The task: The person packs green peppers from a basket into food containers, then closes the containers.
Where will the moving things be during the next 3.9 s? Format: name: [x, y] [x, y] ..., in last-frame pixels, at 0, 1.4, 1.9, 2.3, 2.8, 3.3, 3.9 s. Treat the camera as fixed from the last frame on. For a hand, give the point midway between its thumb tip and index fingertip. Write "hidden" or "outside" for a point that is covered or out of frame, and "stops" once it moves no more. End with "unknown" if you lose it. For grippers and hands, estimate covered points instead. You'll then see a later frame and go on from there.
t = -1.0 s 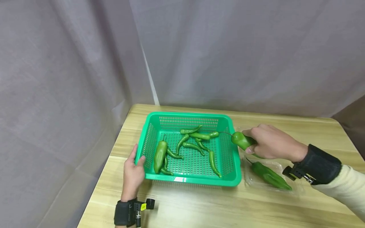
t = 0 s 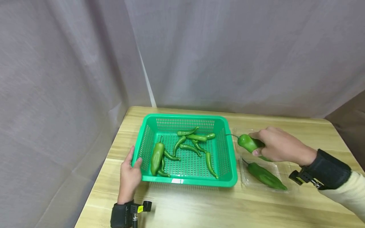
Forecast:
large green pepper: [255, 148] [267, 150] [269, 151] [272, 153] [274, 154] [276, 157] [276, 159]
right hand: [254, 150] [266, 150] [268, 149] [271, 151] [273, 152] [274, 156] [275, 160]

